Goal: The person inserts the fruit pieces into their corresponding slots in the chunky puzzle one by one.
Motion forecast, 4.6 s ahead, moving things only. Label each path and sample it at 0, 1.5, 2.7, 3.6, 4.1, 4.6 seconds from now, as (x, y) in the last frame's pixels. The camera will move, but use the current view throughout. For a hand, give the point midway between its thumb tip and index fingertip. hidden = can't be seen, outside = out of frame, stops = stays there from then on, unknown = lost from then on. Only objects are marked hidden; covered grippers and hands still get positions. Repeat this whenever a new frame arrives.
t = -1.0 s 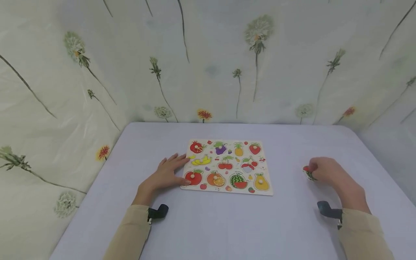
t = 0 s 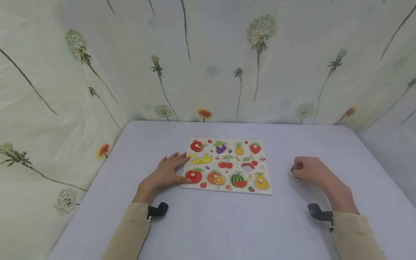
watermelon puzzle piece: (294, 172) (251, 174) (236, 179) stops
right hand: (300, 171) (258, 173) (242, 177) (240, 178) (240, 178) (259, 164)

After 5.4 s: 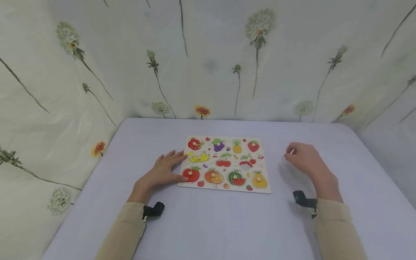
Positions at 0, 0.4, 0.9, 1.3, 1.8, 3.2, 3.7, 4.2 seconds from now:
pineapple puzzle piece: (326, 171) (326, 171) (326, 171) (326, 171) (324, 172) (316, 167) (304, 165) (300, 164)
right hand: (291, 155) (302, 154) (315, 157) (323, 162) (326, 166) (321, 166) (309, 163) (305, 162)

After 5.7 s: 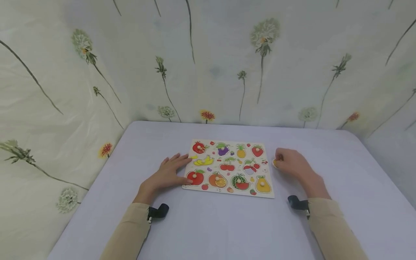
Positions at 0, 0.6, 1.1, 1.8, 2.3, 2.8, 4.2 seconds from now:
pineapple puzzle piece: (276, 163) (265, 158) (258, 155) (248, 154) (243, 153) (241, 152) hidden
right hand: (282, 161) (271, 158) (266, 156) (253, 154) (250, 153) (247, 153) unknown

